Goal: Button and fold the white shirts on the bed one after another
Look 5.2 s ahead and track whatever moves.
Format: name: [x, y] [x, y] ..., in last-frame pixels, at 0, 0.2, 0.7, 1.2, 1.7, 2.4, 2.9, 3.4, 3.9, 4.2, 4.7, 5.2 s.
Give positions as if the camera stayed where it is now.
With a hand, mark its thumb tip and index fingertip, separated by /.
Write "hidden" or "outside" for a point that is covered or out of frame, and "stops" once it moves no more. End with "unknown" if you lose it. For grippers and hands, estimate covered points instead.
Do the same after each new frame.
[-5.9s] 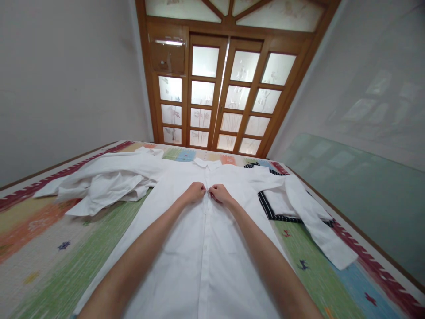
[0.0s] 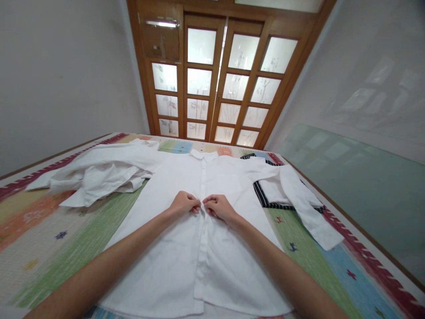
left hand: [199, 204]/[199, 207] [202, 204]/[201, 206] [202, 207]/[198, 201] [202, 206]/[196, 200] [202, 203]/[201, 204] [199, 204]/[200, 206] [199, 206]/[199, 210] [195, 223]/[198, 222] [197, 237]/[202, 237] [198, 243]/[203, 244] [199, 242]/[199, 246] [202, 242]/[199, 240]
right hand: [207, 206]/[203, 204] [208, 205]/[203, 205] [206, 204]/[202, 205] [204, 205]/[204, 208] [204, 205]/[205, 208] [205, 204]/[205, 207] [207, 204]/[206, 207] [203, 237]/[207, 241] [198, 265]/[207, 266] [204, 248]/[205, 251] [208, 242]/[204, 244] [206, 239]/[204, 244]

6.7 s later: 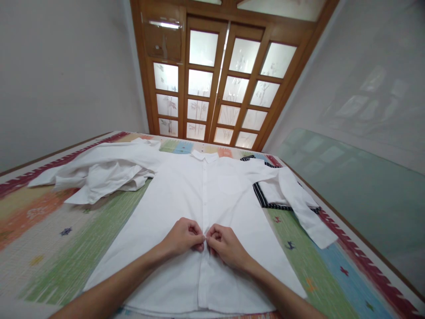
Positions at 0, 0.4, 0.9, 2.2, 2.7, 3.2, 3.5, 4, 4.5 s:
left hand: [207, 239]/[202, 241] [207, 243]/[199, 248] [210, 245]/[199, 253] [193, 227]/[197, 224] [161, 182]/[153, 169] [122, 151]/[104, 145] [113, 142]/[81, 127] [194, 182]/[210, 166] [191, 184]/[192, 176]
right hand: [208, 241]/[207, 243] [210, 242]/[210, 243] [209, 241]/[209, 243] [205, 241]/[204, 243] [192, 238]/[193, 230] [188, 258]/[178, 232] unknown

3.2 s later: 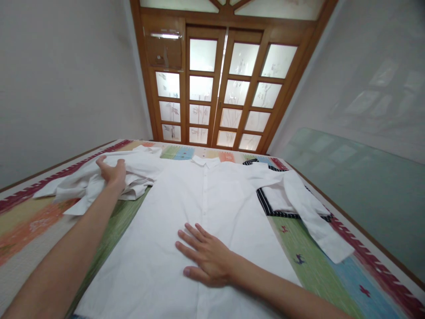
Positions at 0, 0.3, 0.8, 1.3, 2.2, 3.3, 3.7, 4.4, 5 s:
white long-sleeved button-up shirt: [204, 222] [204, 220] [204, 220] [204, 218] [205, 217] [204, 211] [205, 211] [204, 214] [204, 218]
left hand: [122, 160]/[104, 155] [112, 152]/[82, 139] [194, 189]/[210, 173] [191, 191]/[193, 183] [186, 182]/[183, 181] [174, 161]/[174, 159] [177, 166]/[175, 166] [184, 181]/[182, 176] [163, 185]/[162, 177]

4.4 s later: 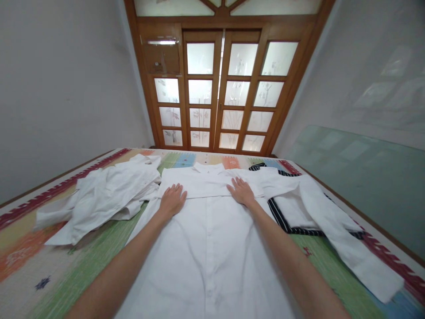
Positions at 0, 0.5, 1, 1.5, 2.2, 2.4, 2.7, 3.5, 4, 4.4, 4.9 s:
white long-sleeved button-up shirt: [209, 230] [209, 236] [208, 237] [208, 241] [208, 243] [208, 243] [208, 243] [207, 238] [208, 236] stops
left hand: [184, 193]/[182, 187] [162, 199]/[160, 189] [157, 194]/[158, 191] [155, 196]/[158, 188] [162, 254]/[163, 226] [164, 255]/[165, 228] [188, 307]/[204, 271] [193, 196]/[192, 188] [192, 197]/[193, 191] stops
right hand: [228, 186]/[233, 179] [232, 189]/[234, 184] [252, 238]/[255, 213] [264, 251]/[260, 229] [261, 304]/[256, 256] [257, 287]/[247, 249] [223, 247]/[216, 224] outside/[207, 277] unknown

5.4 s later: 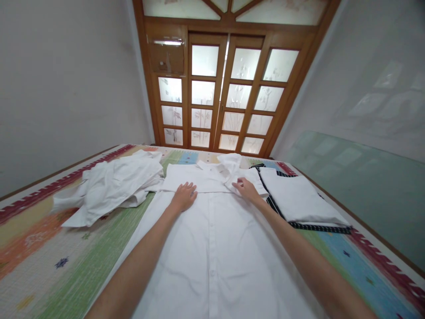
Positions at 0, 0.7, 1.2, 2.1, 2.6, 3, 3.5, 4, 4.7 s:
left hand: [196, 193]/[197, 188] [195, 193]/[197, 188] [200, 193]/[209, 181] [181, 180]/[177, 176] [174, 179]/[170, 173] [178, 181]/[173, 175] [172, 181]/[175, 174] [171, 180]/[172, 176] [170, 181]/[173, 178]
right hand: [233, 185]/[236, 180] [218, 184]/[217, 177] [215, 194]/[204, 190] [218, 194]/[210, 186] [224, 196]/[219, 196] [254, 189]/[250, 180] [259, 197]/[253, 188] [255, 174]/[249, 172] [243, 175]/[243, 172]

